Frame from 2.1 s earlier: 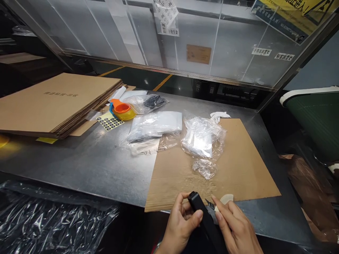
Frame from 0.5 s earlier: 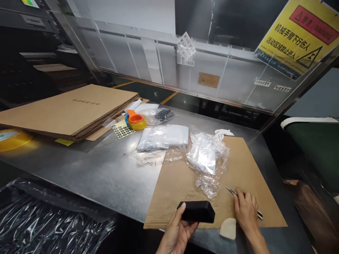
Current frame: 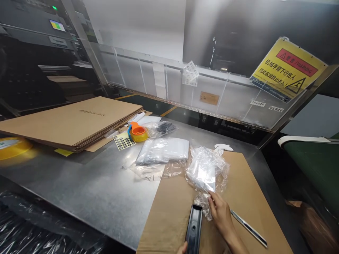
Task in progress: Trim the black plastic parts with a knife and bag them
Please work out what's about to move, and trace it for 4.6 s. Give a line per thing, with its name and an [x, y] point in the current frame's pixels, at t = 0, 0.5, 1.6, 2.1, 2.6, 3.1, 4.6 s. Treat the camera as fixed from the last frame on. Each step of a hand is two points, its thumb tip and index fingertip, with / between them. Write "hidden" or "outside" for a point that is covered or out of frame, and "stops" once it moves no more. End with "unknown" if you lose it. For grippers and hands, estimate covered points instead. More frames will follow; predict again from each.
small clear plastic bag: hidden hidden [209, 175] [213, 179] [207, 188] [175, 193] [175, 228]
right hand: [208, 198]/[205, 193] [203, 185]/[205, 184] [213, 173]/[213, 173] [216, 177]/[215, 181] [213, 190]/[209, 190] [200, 215]/[198, 210] [184, 232]/[185, 248]

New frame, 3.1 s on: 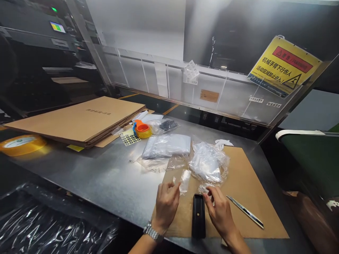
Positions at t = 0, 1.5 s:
small clear plastic bag: [180, 181] [180, 209]
left hand: [178, 189]/[183, 184] [175, 217]/[181, 217]
right hand: [203, 198]/[201, 195] [188, 211]/[190, 224]

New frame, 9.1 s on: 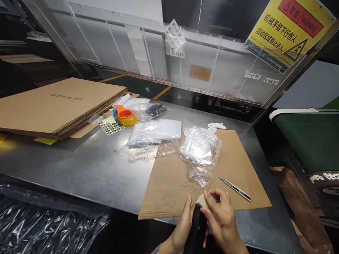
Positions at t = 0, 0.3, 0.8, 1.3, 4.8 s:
black plastic shell: [197, 230] [190, 211] [189, 212] [184, 206] [166, 201]
beige wedge sponge: [203, 202] [186, 244] [197, 226] [215, 194] [215, 190]
left hand: [192, 194]/[212, 198] [192, 187]/[199, 187] [187, 183]/[196, 186] [181, 186]/[187, 188] [145, 208]/[153, 181]
right hand: [208, 208]/[203, 192] [188, 238]/[185, 226] [196, 240]/[192, 218] [214, 199]/[214, 188] unknown

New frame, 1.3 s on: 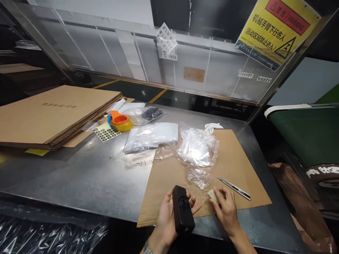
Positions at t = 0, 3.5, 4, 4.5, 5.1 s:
black plastic shell: [183, 210] [162, 207] [164, 207] [172, 202] [177, 203]
metal utility knife: [234, 188] hidden hidden [205, 225] [194, 239]
left hand: [179, 189]/[185, 192] [140, 216]/[148, 187] [143, 217]/[148, 188] [157, 193]/[168, 181] unknown

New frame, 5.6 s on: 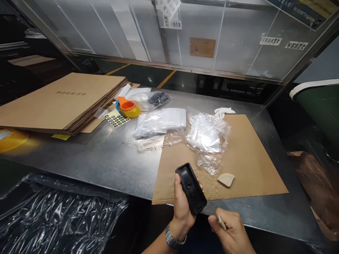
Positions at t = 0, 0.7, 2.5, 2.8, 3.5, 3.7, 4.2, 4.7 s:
black plastic shell: [191, 188] [200, 194] [201, 199] [200, 198] [195, 194] [189, 191] [189, 194] [190, 194]
metal utility knife: [221, 222] [213, 249] [219, 209] [221, 210] [226, 209] [219, 215] [216, 224] [217, 224]
left hand: [179, 174]/[197, 180] [189, 175]/[204, 185] [195, 192]/[195, 175] [193, 188]/[194, 174] [184, 177]/[198, 178] [176, 175]/[194, 181] [175, 178]/[183, 167] [176, 179]/[183, 167]
right hand: [209, 215]/[218, 235] [209, 229]/[203, 225] [204, 227]/[207, 206] [208, 226]/[208, 208] [216, 209]/[217, 195] [222, 221]/[215, 212] [221, 232]/[216, 215] [222, 231]/[217, 216]

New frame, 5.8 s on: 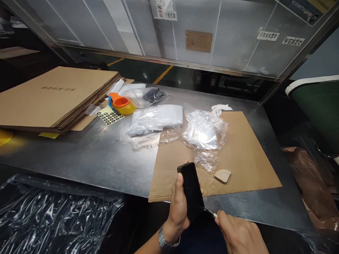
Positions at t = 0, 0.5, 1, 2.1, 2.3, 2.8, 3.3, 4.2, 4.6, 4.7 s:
black plastic shell: [189, 190] [191, 190] [193, 192] [207, 204] [210, 217] [212, 218] [211, 217] [209, 215] [202, 198] [199, 186]
metal utility knife: [216, 216] [211, 239] [214, 204] [212, 215] [222, 198] [231, 189] [223, 203] [229, 186] [239, 169] [237, 165]
right hand: [221, 220]/[221, 229] [208, 227]/[211, 249] [206, 206]/[208, 216] [200, 220]/[213, 226] [208, 206]/[214, 202] [220, 186]/[220, 197] [209, 211]/[212, 204] [219, 187]/[219, 195] [235, 167]/[234, 167] [236, 167]/[235, 165]

